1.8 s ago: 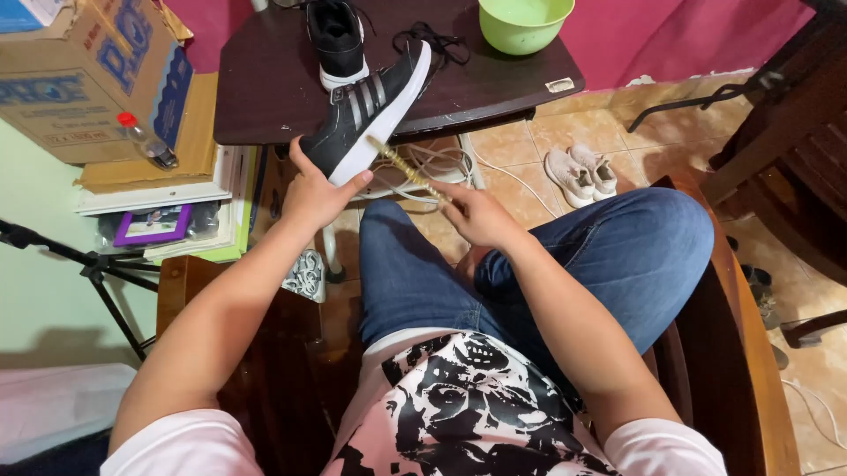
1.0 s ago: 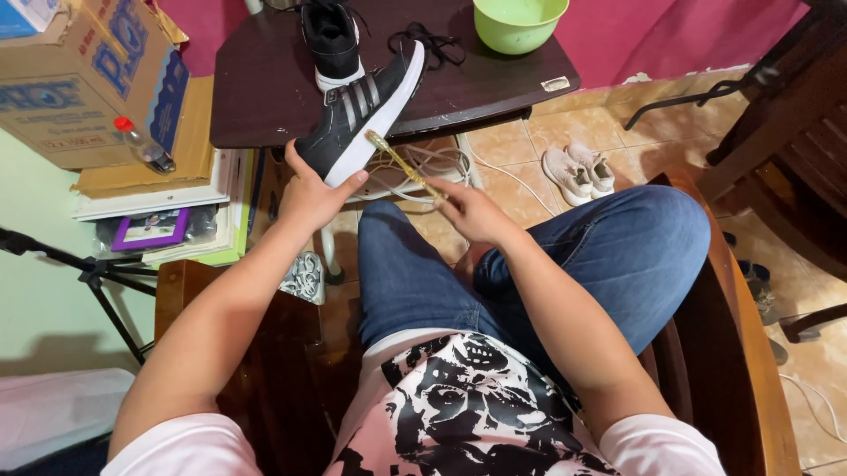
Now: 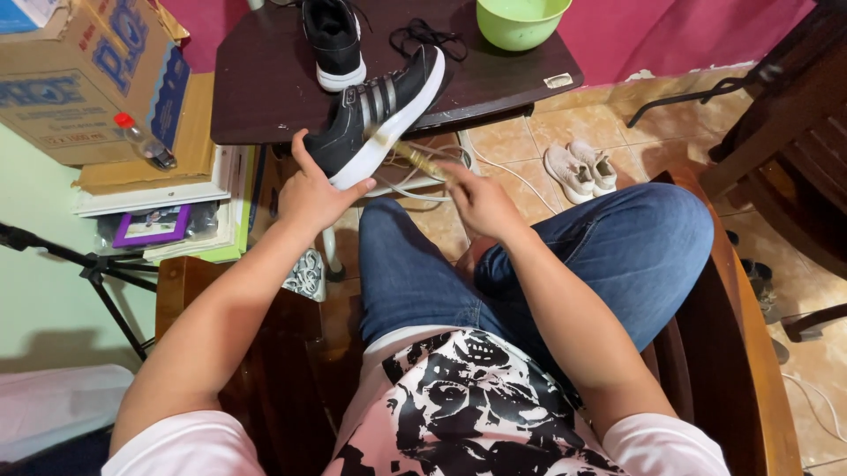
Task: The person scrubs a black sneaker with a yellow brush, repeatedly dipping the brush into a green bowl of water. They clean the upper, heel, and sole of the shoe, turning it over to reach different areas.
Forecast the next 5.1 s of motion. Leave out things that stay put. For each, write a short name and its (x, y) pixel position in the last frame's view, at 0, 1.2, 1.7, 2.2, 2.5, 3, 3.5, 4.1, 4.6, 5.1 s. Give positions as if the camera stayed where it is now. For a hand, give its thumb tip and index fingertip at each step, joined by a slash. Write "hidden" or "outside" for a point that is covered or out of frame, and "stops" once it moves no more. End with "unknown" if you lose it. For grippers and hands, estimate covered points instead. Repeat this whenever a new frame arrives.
black sneaker with white sole, unlaced: (375, 116) (369, 114) (377, 119) (385, 124) (384, 126) (388, 129) (391, 130) (392, 132) (388, 127) (381, 122)
yellow toothbrush: (410, 155) (412, 144) (413, 150) (418, 141) (410, 143) (425, 131) (408, 140) (420, 138) (408, 150) (395, 162)
left hand: (374, 182)/(302, 135) (373, 179)/(299, 137) (372, 187)/(304, 135) (373, 192)/(309, 132) (372, 194)/(310, 132) (371, 200)/(315, 134) (369, 200)/(316, 134) (368, 201)/(316, 134) (371, 198)/(313, 135) (373, 191)/(306, 137)
right hand: (449, 189)/(435, 166) (446, 181)/(432, 157) (442, 184)/(429, 159) (444, 181)/(433, 154) (438, 186)/(426, 158) (447, 178)/(434, 149) (441, 183)/(427, 157) (449, 182)/(434, 157) (441, 188)/(425, 161) (436, 189)/(418, 167)

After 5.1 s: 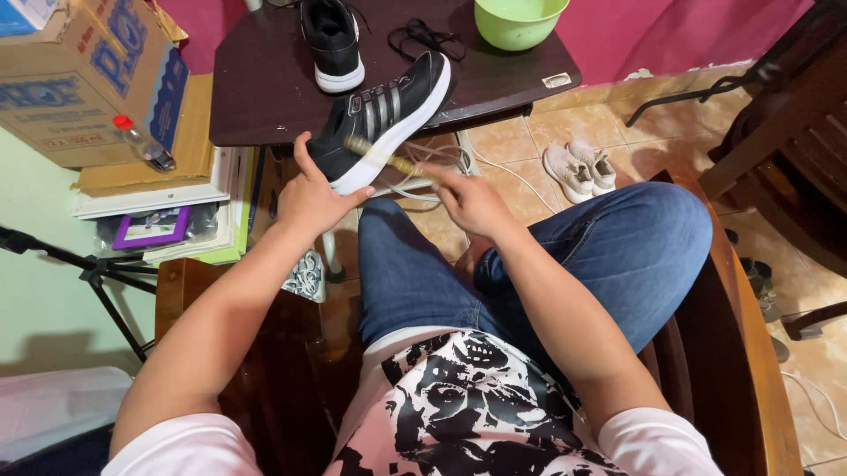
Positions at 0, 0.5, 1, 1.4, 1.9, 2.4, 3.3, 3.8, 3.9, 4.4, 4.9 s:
yellow toothbrush: (394, 161) (397, 164) (398, 164) (408, 153) (404, 152) (398, 149) (410, 141) (418, 138) (401, 153) (402, 155) (398, 159)
right hand: (435, 188)/(417, 166) (440, 188)/(419, 165) (441, 189)/(420, 166) (449, 188)/(431, 163) (439, 189)/(423, 165) (440, 184)/(422, 159) (440, 176)/(425, 152) (446, 180)/(432, 156) (435, 185)/(419, 159) (443, 188)/(427, 164) (441, 190)/(425, 168)

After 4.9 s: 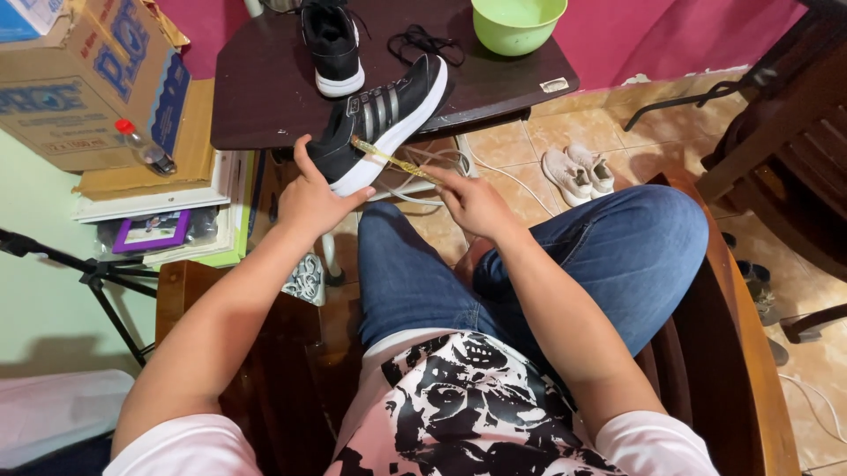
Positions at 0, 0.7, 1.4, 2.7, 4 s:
black sneaker with white sole, unlaced: (377, 124) (375, 121) (369, 118) stops
yellow toothbrush: (397, 163) (396, 167) (433, 145) (420, 145) (424, 144)
left hand: (372, 190)/(305, 139) (373, 186)/(303, 140) (370, 179)/(297, 140) (370, 168)/(293, 140) (372, 176)/(298, 137)
right hand: (440, 193)/(424, 171) (437, 195)/(422, 173) (458, 183)/(446, 160) (449, 179)/(438, 156) (450, 186)/(436, 159)

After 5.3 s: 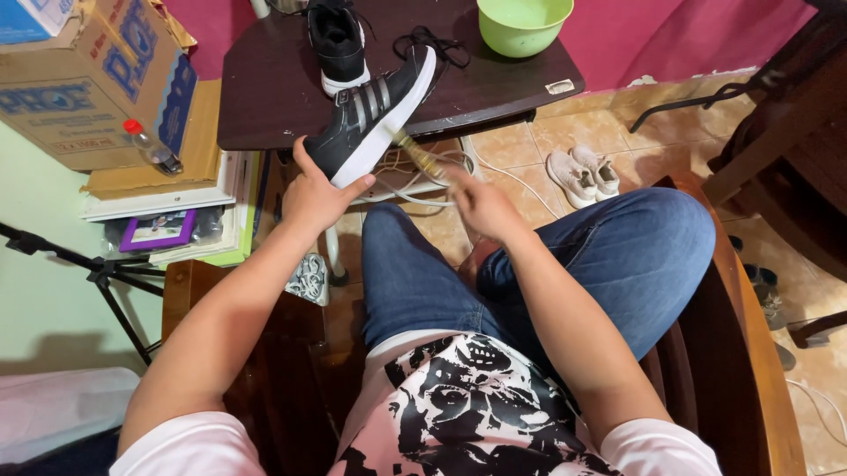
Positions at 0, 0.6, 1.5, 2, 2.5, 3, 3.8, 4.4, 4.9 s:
yellow toothbrush: (420, 157) (419, 155) (395, 168) (399, 167) (439, 142) (453, 140) (416, 173) (394, 179) (402, 173)
right hand: (451, 196)/(440, 174) (451, 194)/(436, 168) (433, 197)/(414, 172) (438, 197)/(422, 174) (462, 184)/(453, 160) (475, 177)/(465, 158) (447, 209)/(436, 191) (427, 207)/(411, 186) (434, 207)/(422, 186)

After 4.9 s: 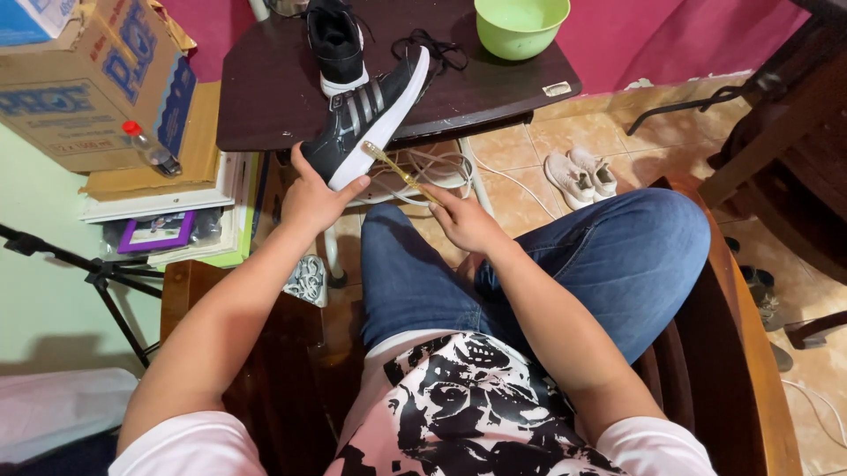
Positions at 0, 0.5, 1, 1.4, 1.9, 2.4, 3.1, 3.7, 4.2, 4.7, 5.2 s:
black sneaker with white sole, unlaced: (367, 119) (371, 116) (389, 117) (385, 116) (385, 115) (386, 96) (399, 95) stops
yellow toothbrush: (401, 173) (428, 157) (446, 144) (452, 146) (447, 149) (538, 34) (541, 7) outside outside (550, 6) (540, 33)
left hand: (373, 176)/(299, 147) (375, 173)/(302, 138) (382, 173)/(336, 97) (376, 172)/(320, 126) (379, 168)/(322, 121) (366, 143)/(318, 104) (370, 148)/(320, 109) (347, 130)/(331, 117) (351, 134)/(328, 108) (369, 159)/(322, 111) (379, 152)/(328, 82)
right hand: (432, 208)/(420, 186) (450, 194)/(443, 172) (462, 188)/(456, 173) (463, 188)/(460, 177) (464, 192)/(460, 181) (554, 57)/(557, 51) (571, 0)/(570, 5) outside outside (576, 7)/(580, 16) (548, 37)/(545, 39)

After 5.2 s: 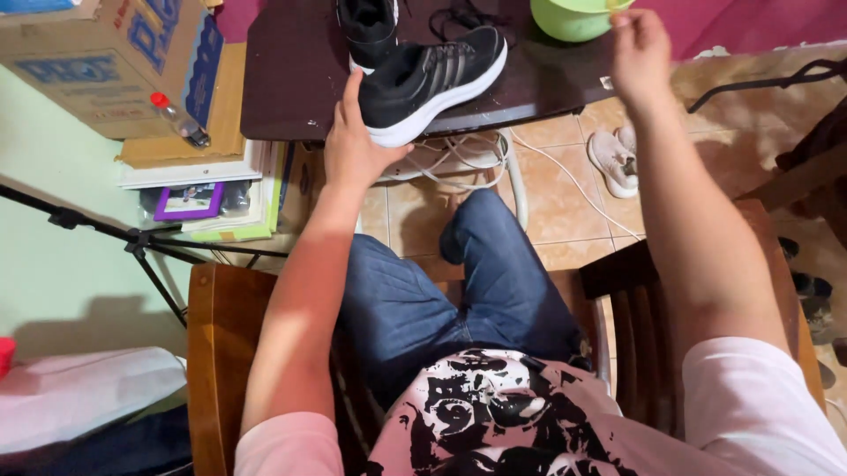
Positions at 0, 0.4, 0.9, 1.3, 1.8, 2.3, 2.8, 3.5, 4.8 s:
black sneaker with white sole, unlaced: (430, 85) (417, 107) (401, 120) (409, 175) (467, 208) (459, 214) (469, 235) (460, 224) (455, 222)
yellow toothbrush: (611, 9) (459, 110) (422, 127) (422, 183) (472, 271) (477, 263) (504, 224) (469, 269) (485, 251)
left hand: (410, 148)/(357, 70) (408, 170)/(343, 103) (395, 184)/(330, 123) (410, 263)/(317, 193) (455, 307)/(362, 234) (451, 310)/(358, 235) (457, 327)/(373, 247) (456, 315)/(360, 232) (447, 310)/(350, 232)
right hand: (621, 16)/(616, 17) (487, 152)/(481, 145) (461, 164)/(455, 157) (468, 218)/(459, 201) (531, 301)/(509, 278) (526, 294)/(506, 271) (555, 271)/(538, 246) (528, 292)/(508, 275) (546, 261)/(529, 253)

